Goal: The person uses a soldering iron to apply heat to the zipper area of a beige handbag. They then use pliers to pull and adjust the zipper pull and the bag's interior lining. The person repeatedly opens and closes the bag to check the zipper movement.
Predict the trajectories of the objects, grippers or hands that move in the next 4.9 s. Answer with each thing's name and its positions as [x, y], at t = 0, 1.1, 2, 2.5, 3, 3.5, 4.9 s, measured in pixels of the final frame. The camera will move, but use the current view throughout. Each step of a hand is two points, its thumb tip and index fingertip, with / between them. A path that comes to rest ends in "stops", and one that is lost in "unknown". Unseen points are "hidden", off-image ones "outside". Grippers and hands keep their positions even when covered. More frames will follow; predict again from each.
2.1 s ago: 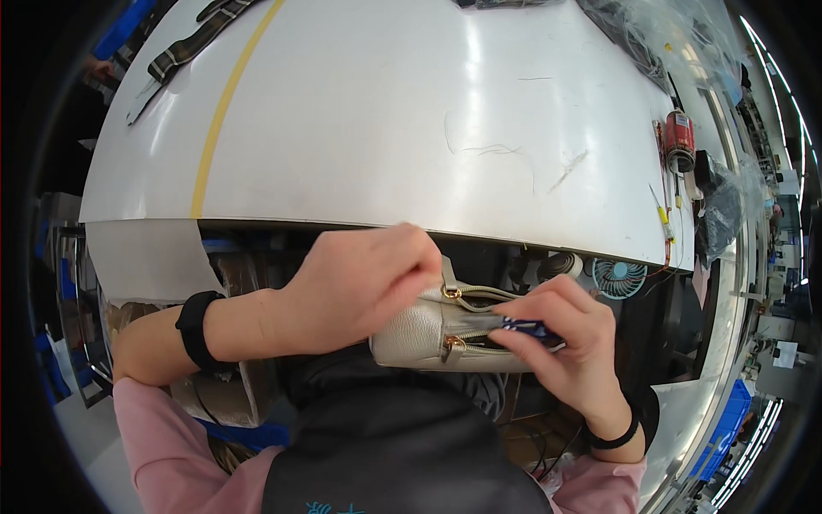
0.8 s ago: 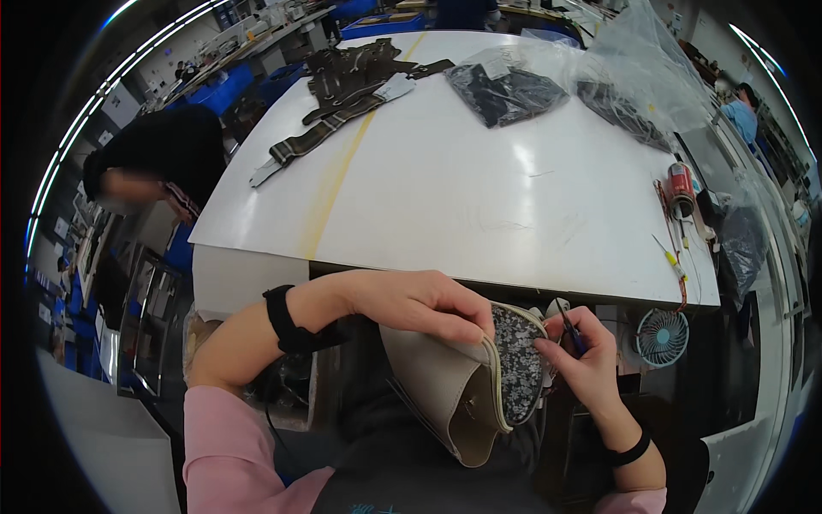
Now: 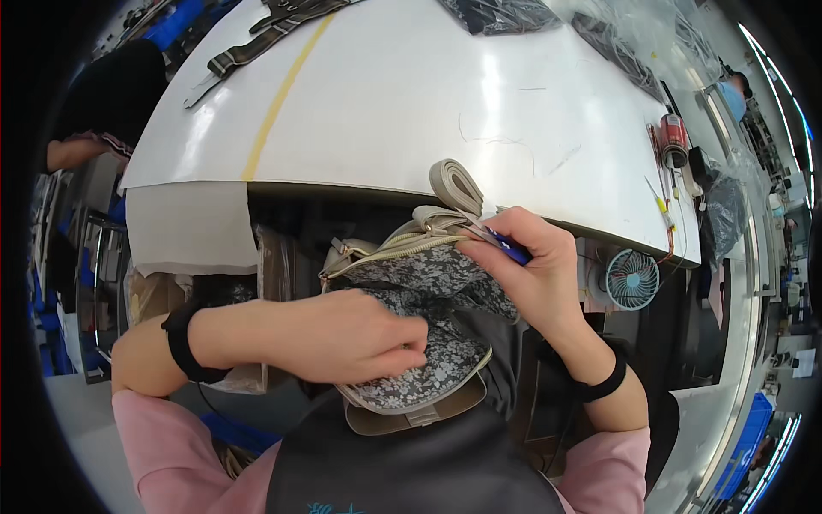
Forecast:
beige handbag with floral lining: [417, 321] [424, 327] [420, 308] [426, 307] [425, 316] [426, 315] [440, 316]
blue-handled thread snips: [501, 243] [405, 198] [491, 356] [494, 309] [478, 286] [474, 291] [508, 314]
left hand: [411, 367]/[408, 354] [446, 384]/[441, 363] [459, 251]/[462, 241] [444, 259]/[444, 253] [433, 270]/[430, 266] [437, 267]/[438, 261] [450, 272]/[451, 261]
right hand: [461, 249]/[478, 234] [404, 214]/[415, 202] [487, 365]/[473, 349] [482, 321]/[497, 312] [459, 298]/[462, 288] [461, 298]/[465, 298] [504, 323]/[514, 310]

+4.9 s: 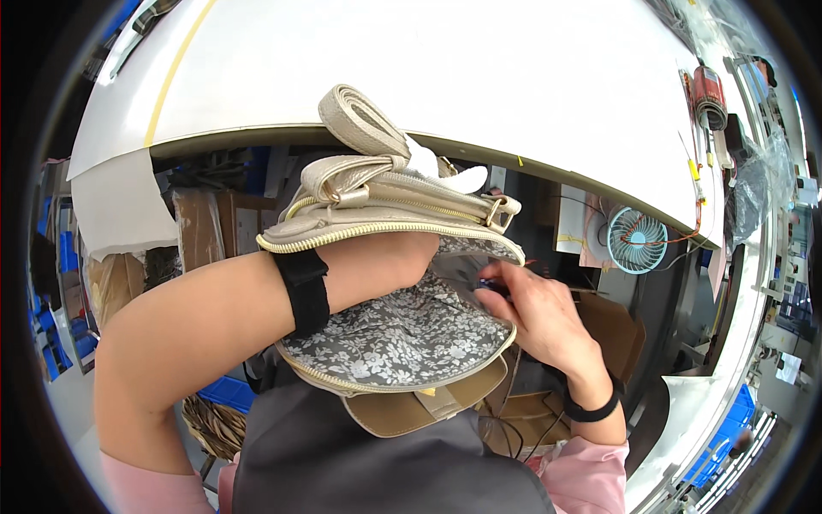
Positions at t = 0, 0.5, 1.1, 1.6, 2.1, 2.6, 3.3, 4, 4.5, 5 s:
beige handbag with floral lining: [398, 285] [400, 282] [408, 282] [408, 281] [411, 280] [407, 285] [411, 289] [413, 289] [418, 278] [379, 297]
blue-handled thread snips: [488, 284] [486, 286] [453, 263] hidden hidden hidden hidden hidden [522, 309] [447, 325]
left hand: [413, 226]/[415, 212] [436, 216]/[446, 196] [448, 216]/[469, 190] [456, 208]/[483, 174] [466, 208]/[499, 171] [446, 218]/[469, 187] [444, 230]/[464, 207] [441, 239]/[450, 227] [393, 313]/[411, 296] [83, 272]/[80, 270]
right hand: [481, 296]/[496, 279] [484, 302]/[491, 278] [460, 271]/[461, 254] [466, 264]/[461, 255] [466, 266]/[461, 260] [455, 275]/[459, 263] [469, 274]/[463, 264] [469, 274]/[463, 264] [517, 327]/[520, 304] [447, 349]/[446, 316]

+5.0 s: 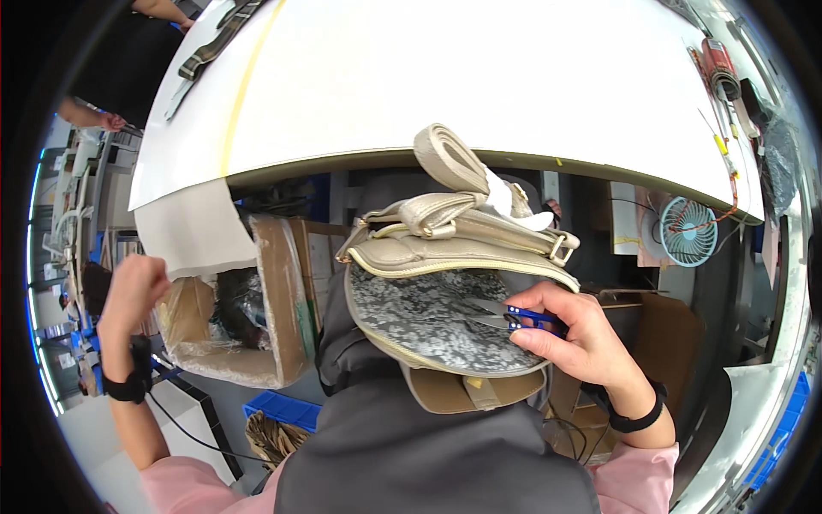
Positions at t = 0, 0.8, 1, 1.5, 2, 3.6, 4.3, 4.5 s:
beige handbag with floral lining: [452, 296] [458, 286] [454, 289] [441, 289] [436, 312] [455, 269] [449, 251] [440, 240]
blue-handled thread snips: [514, 317] [483, 292] [471, 274] hidden hidden [572, 287] [630, 238] [634, 224]
left hand: [160, 281]/[156, 278] [386, 275]/[370, 227] [375, 285]/[373, 217] [370, 272]/[378, 226] [355, 269]/[366, 239] [446, 348]/[450, 282] [531, 297]/[479, 265] [452, 246]/[383, 233]
right hand: [513, 338]/[512, 311] [468, 312]/[470, 281] [460, 289]/[458, 257] [434, 274]/[437, 242] [439, 284]/[422, 253] [549, 308]/[573, 293] [602, 248]/[585, 247] [610, 234]/[595, 235]

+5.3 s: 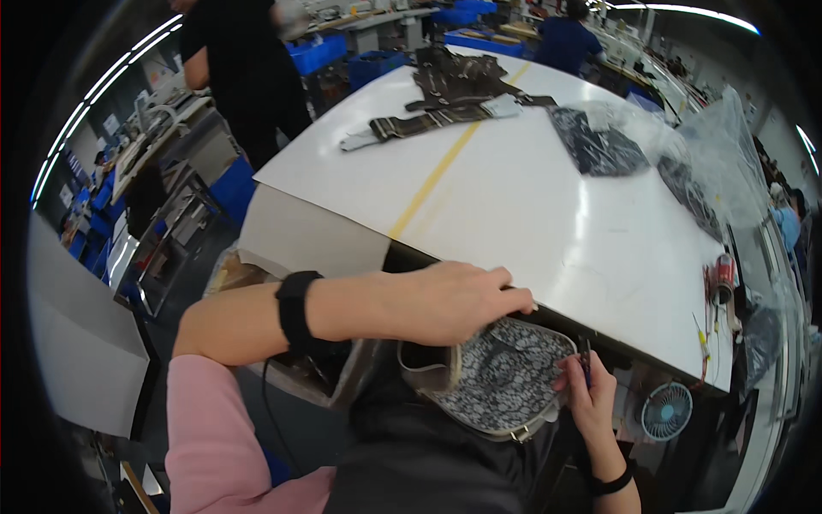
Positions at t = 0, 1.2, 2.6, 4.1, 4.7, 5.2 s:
beige handbag with floral lining: [488, 370] [515, 371] [501, 377] [500, 390] [505, 386] [510, 383]
blue-handled thread snips: [587, 364] [585, 332] [594, 380] [533, 386] stops
left hand: [471, 318]/[517, 312] [517, 360]/[542, 352] [497, 378]/[489, 366] [499, 380]/[500, 372] [511, 377]/[512, 370] [514, 373]/[517, 369]
right hand: [569, 363]/[562, 367] [562, 331]/[565, 334] [567, 373]/[586, 373] [535, 395]/[540, 385] stops

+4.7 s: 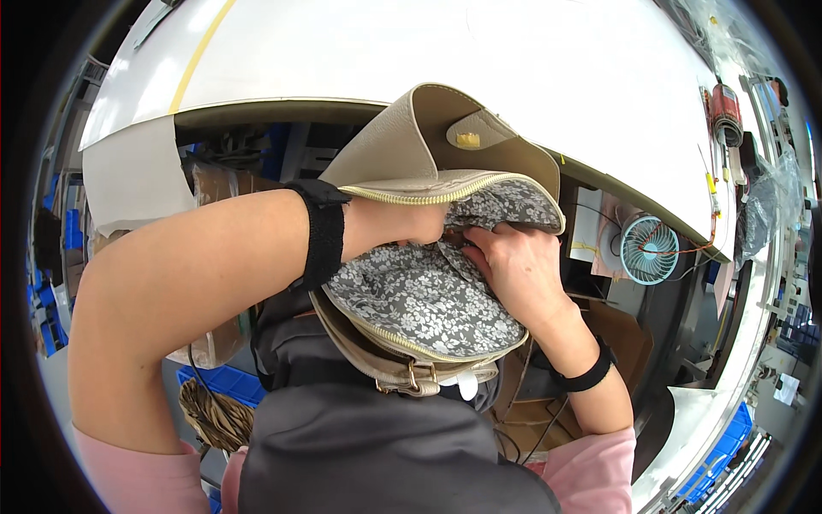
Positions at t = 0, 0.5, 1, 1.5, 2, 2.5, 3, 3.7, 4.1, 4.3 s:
blue-handled thread snips: [462, 239] [470, 239] [478, 236] [482, 236] [466, 229] [469, 232] [465, 232] [463, 233] [468, 235] [470, 237]
left hand: [438, 225]/[439, 215] [439, 222]/[443, 212] [420, 225]/[422, 220] [443, 227]/[432, 223] [443, 228]/[435, 224] [437, 229]/[430, 225] [424, 225]/[422, 217] [415, 229]/[413, 221] [410, 228]/[408, 221] [406, 228]/[408, 222]
right hand: [474, 249]/[477, 242] [477, 250]/[480, 236] [474, 241]/[486, 232] [484, 243]/[494, 236] [473, 240]/[478, 227] stops

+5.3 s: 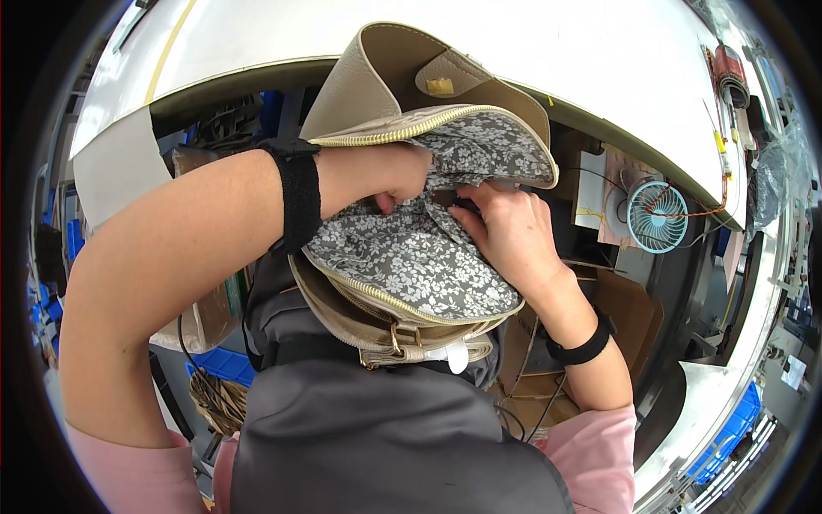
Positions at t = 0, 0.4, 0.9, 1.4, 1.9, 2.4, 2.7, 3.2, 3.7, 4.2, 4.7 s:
left hand: [401, 190]/[405, 180] [421, 191]/[415, 193] [431, 194]/[421, 193] [436, 190]/[426, 197] [419, 190]/[417, 190] [416, 189]/[418, 188] [415, 189]/[417, 185] [417, 189]/[416, 188] stops

